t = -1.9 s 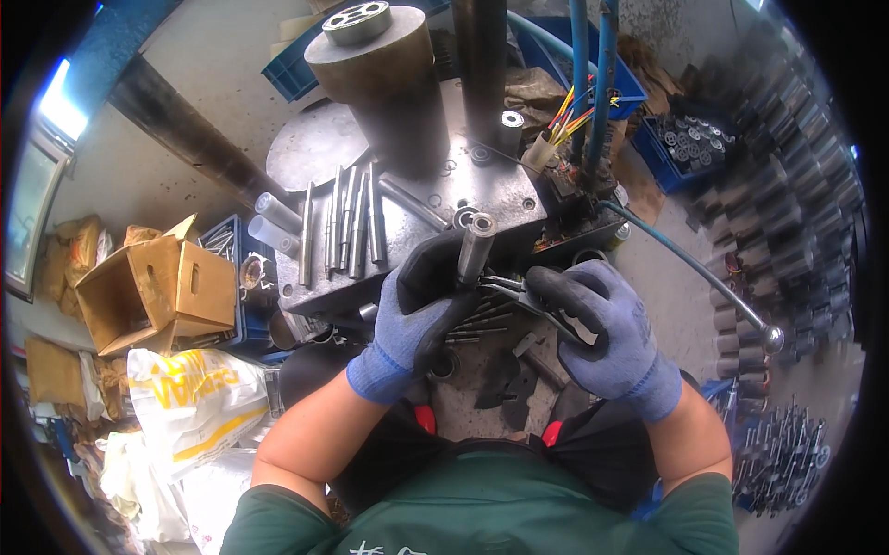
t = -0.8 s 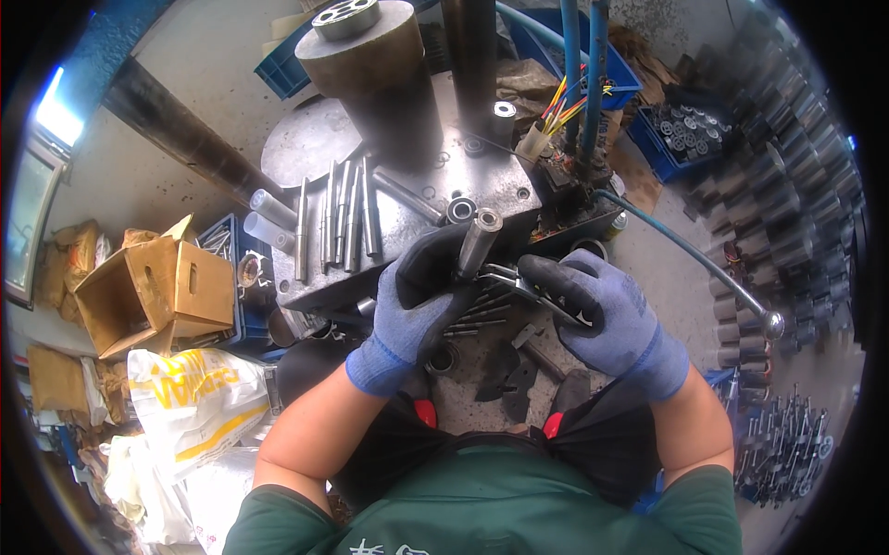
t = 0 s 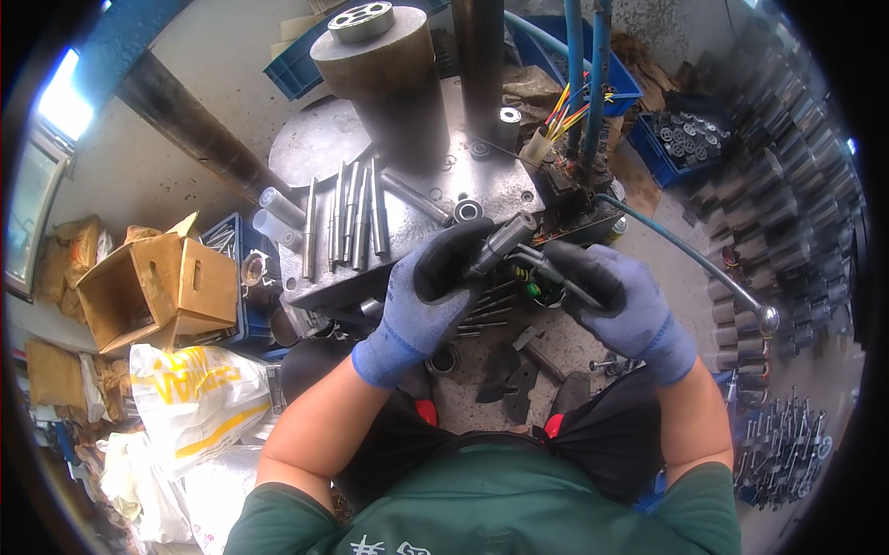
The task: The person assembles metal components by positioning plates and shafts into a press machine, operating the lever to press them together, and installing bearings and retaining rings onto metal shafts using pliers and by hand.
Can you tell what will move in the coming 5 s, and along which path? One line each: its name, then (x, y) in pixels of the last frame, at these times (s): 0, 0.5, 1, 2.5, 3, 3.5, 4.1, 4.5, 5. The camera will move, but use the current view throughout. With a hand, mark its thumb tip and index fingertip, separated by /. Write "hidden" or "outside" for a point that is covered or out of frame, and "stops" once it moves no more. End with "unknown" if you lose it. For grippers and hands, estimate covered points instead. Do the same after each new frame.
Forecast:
stepped steel shaft: (488, 258) (479, 288) (441, 353) hidden hidden hidden hidden hidden hidden
stepped steel shaft: (378, 207) (378, 207) (378, 207) (415, 243) (486, 284) (478, 303) (475, 307) (483, 314) (485, 321)
metal snap ring pliers: (554, 275) (640, 210) (578, 239) (578, 239) (579, 281) (583, 290) (569, 300) (554, 312) (547, 319)
left hand: (481, 288)/(483, 223) (486, 310)/(494, 272) (442, 370)/(443, 356) (412, 219)/(417, 210) (489, 291)/(491, 265) (482, 309)/(487, 272) (477, 309)/(487, 281) (484, 310)/(496, 290) (486, 307)/(502, 302)
right hand: (576, 302)/(550, 245) (639, 258)/(637, 191) (589, 273)/(576, 214) (592, 281)/(575, 219) (597, 311)/(571, 257) (605, 324)/(573, 277) (587, 332)/(554, 285) (573, 339)/(534, 294) (568, 348)/(530, 307)

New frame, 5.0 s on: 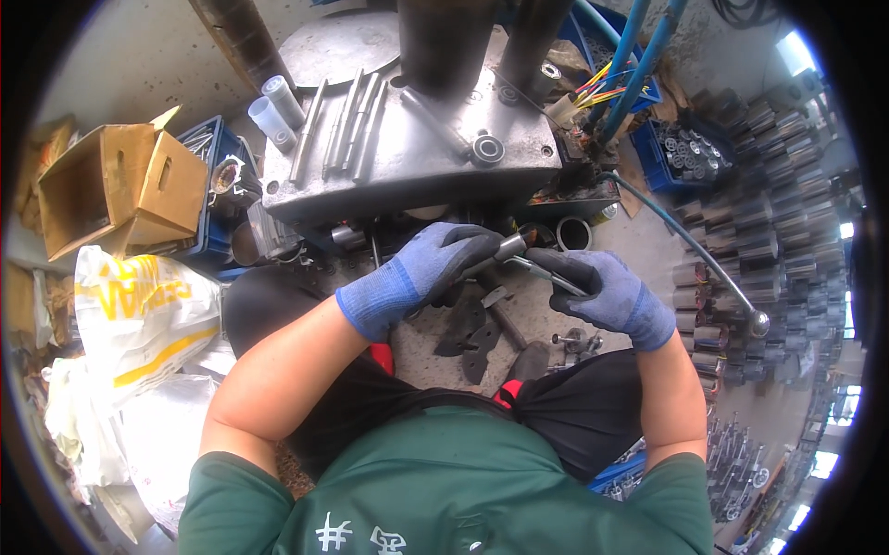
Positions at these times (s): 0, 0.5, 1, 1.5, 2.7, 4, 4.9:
stepped steel shaft: (486, 262) (481, 264) (477, 267) (467, 250) (428, 202) (427, 197) (438, 182)
metal snap ring pliers: (547, 275) (535, 279) (528, 285) (526, 275) (524, 184) (549, 171) (522, 221)
round ball bearing: (488, 148) (488, 148) (488, 148) (488, 148) (511, 140) (517, 129) (517, 129)
left hand: (490, 248)/(501, 248) (482, 251)/(502, 243) (475, 255)/(505, 234) (475, 231)/(491, 216) (453, 193)/(455, 173) (456, 194)/(457, 180) (470, 188)/(463, 180)
right hand: (563, 309)/(533, 258) (554, 310)/(521, 261) (544, 314)/(514, 268) (537, 321)/(507, 259) (530, 187)/(519, 162) (515, 173)/(514, 163) (549, 251)/(532, 188)

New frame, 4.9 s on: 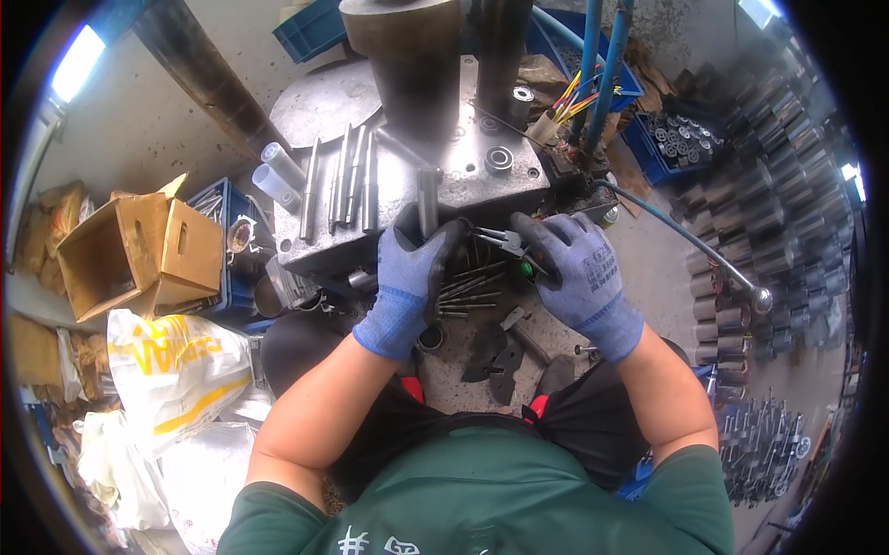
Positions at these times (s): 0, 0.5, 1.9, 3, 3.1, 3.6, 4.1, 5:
stepped steel shaft: (429, 225) (431, 225) (485, 254) (480, 285) (476, 283) (468, 290) (453, 233) (367, 195)
metal snap ring pliers: (515, 246) (512, 248) (563, 252) (534, 280) (530, 280) (516, 291) (531, 244) (462, 173)
left hand: (462, 224)/(455, 217) (463, 232)/(455, 219) (458, 276)/(496, 211) (486, 279)/(499, 263) (484, 270)/(496, 266) (460, 278)/(487, 249) (463, 222)/(461, 202) (357, 171)/(403, 167)
right hand: (546, 269)/(519, 214) (543, 270)/(514, 218) (577, 276)/(558, 239) (549, 305)/(524, 274) (546, 306)/(521, 274) (532, 309)/(510, 279) (540, 283)/(515, 249) (446, 194)/(437, 148)

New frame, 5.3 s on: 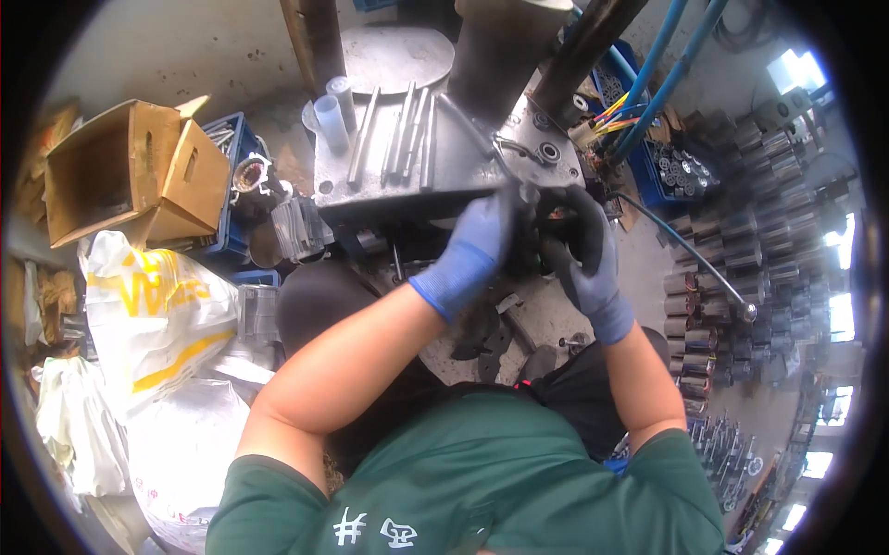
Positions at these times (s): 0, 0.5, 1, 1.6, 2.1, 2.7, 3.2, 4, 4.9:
stepped steel shaft: (525, 208) (569, 261) (532, 201) (552, 255) (545, 243) (561, 247) (547, 243) (557, 257) (500, 204)
round ball bearing: (549, 153) (549, 153) (553, 161) (579, 207) (548, 233) (567, 241) (548, 237) (572, 237) (563, 236)
left hand: (511, 201)/(519, 200) (548, 287)/(550, 253) (549, 225)/(544, 207) (552, 286)/(553, 259) (545, 274)/(546, 244) (551, 282)/(548, 223) (555, 269)/(543, 216) (544, 293)/(549, 227) (534, 228)/(527, 207)
right hand: (549, 251)/(565, 196) (569, 260)/(565, 239) (556, 200)/(550, 160) (592, 212)/(584, 201) (598, 224)/(587, 204) (559, 248)/(554, 226) (574, 239)/(564, 225) (570, 233)/(572, 217) (583, 240)/(564, 224)

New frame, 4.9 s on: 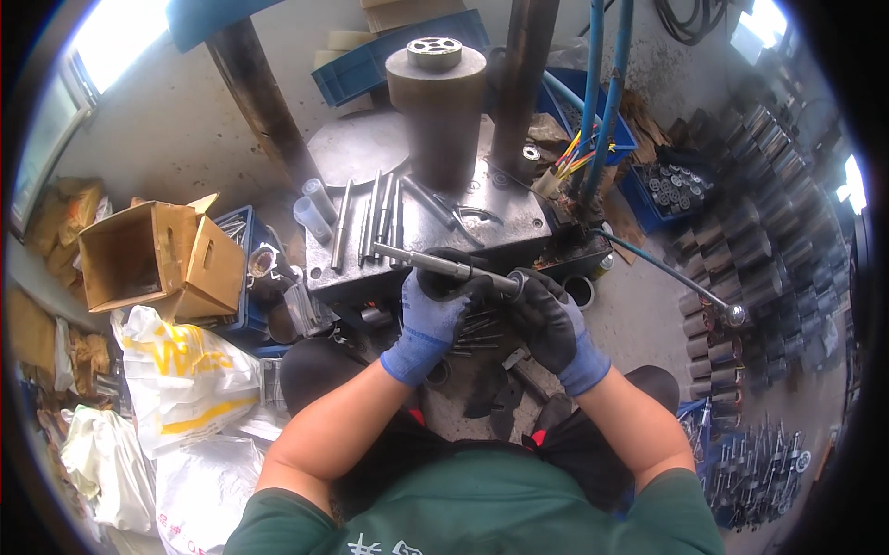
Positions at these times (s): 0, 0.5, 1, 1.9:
stepped steel shaft: (447, 268) (458, 277) (478, 284) (488, 304)
left hand: (483, 283)/(473, 265) (489, 286)/(474, 267) (471, 269)/(487, 278) (511, 306)/(512, 286)
right hand: (534, 284)/(517, 272) (526, 282)/(512, 271) (554, 274)/(534, 275) (532, 314)/(528, 293)

